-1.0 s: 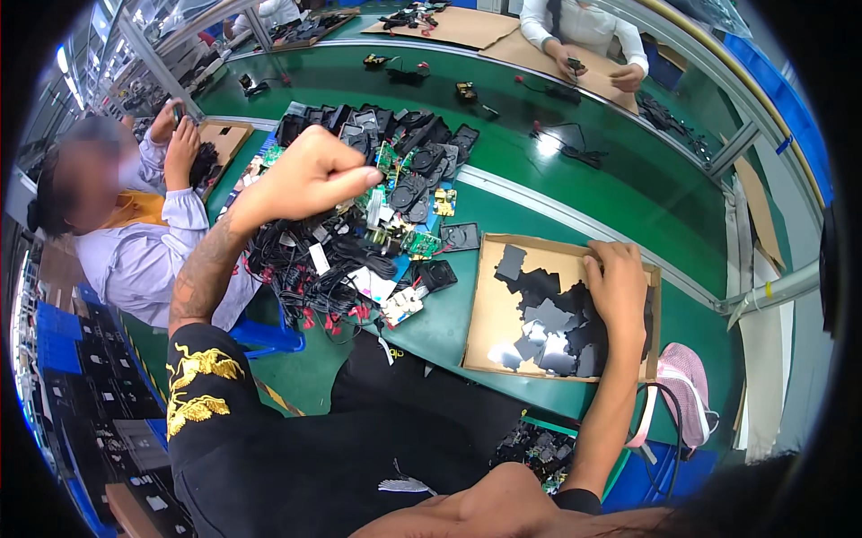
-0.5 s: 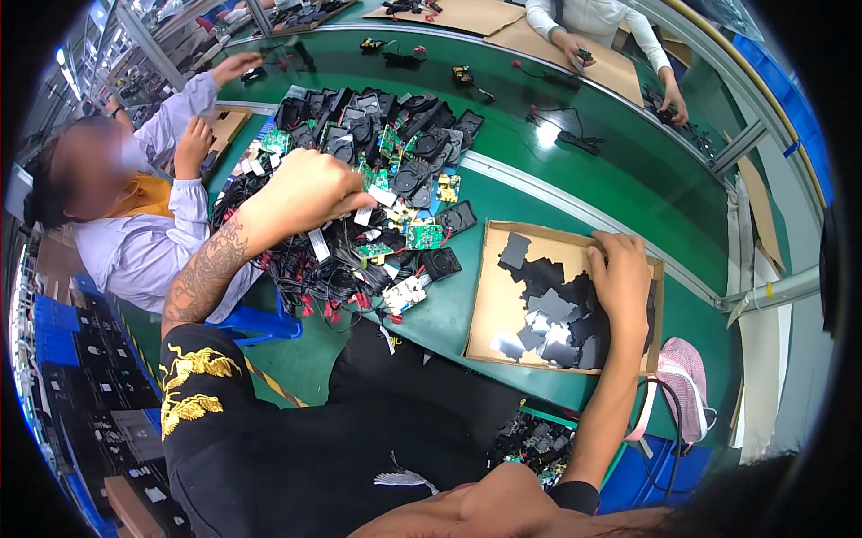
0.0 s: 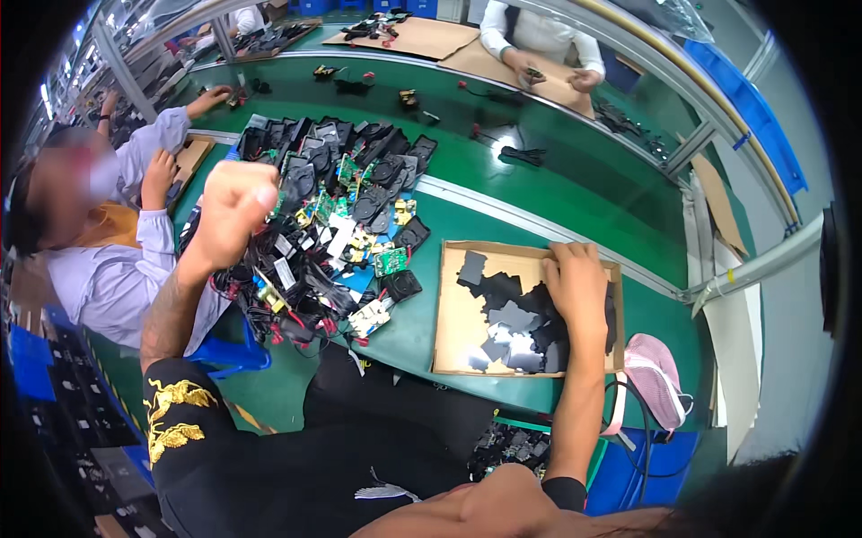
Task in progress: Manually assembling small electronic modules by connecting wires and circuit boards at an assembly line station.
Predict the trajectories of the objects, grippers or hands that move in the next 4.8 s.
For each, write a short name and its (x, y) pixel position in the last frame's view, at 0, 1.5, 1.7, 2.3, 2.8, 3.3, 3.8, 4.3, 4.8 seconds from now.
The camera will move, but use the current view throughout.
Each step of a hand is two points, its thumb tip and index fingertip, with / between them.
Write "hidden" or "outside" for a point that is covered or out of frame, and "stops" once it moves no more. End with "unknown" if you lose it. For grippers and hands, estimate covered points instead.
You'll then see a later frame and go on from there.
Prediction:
green circuit board with black housing and cable: hidden (367, 383) (344, 389) (341, 315) (393, 324) (384, 322) (370, 314) (401, 325) (406, 319)
small black insulating sheet: hidden hidden hidden hidden (531, 328) (477, 341) (409, 355) (421, 347) (399, 352)
left hand: (271, 193)/(245, 215) (381, 409)/(354, 372) (339, 399)/(345, 367) (354, 359)/(362, 338) (397, 366)/(408, 342) (398, 377)/(397, 339) (387, 351)/(383, 335) (412, 391)/(419, 341) (413, 396)/(422, 329)
right hand: (554, 261)/(559, 249) (359, 393)/(347, 344) (328, 407)/(348, 376) (401, 340)/(409, 345) (516, 319)/(526, 314) (404, 371)/(409, 357) (413, 374)/(445, 351) (435, 348)/(442, 330) (412, 356)/(410, 345)

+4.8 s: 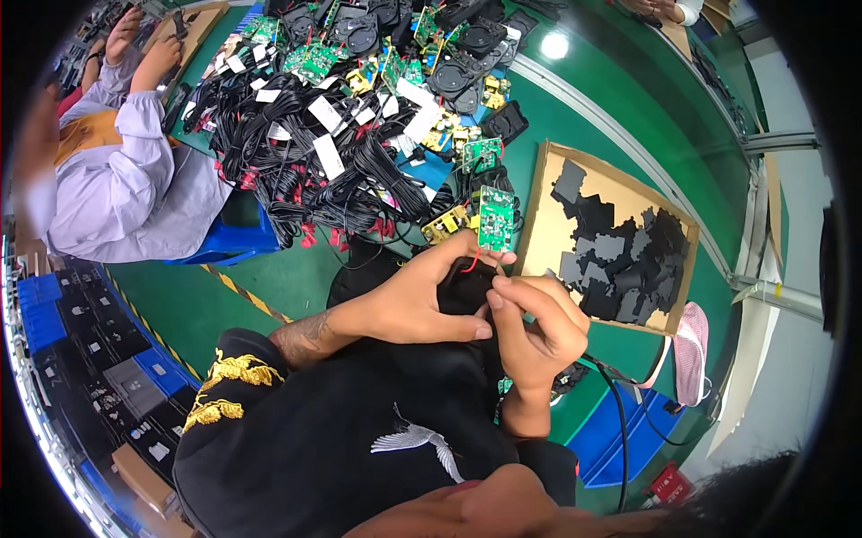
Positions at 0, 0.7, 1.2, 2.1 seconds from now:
green circuit board with black housing and cable: (490, 237) (496, 243) (494, 248) (455, 319)
left hand: (487, 338)/(508, 253) (491, 327)/(508, 263) (484, 286)/(507, 276) (426, 287)/(451, 270)
right hand: (496, 290)/(501, 279) (499, 295)/(491, 280) (525, 299)/(542, 252) (436, 342)/(463, 324)

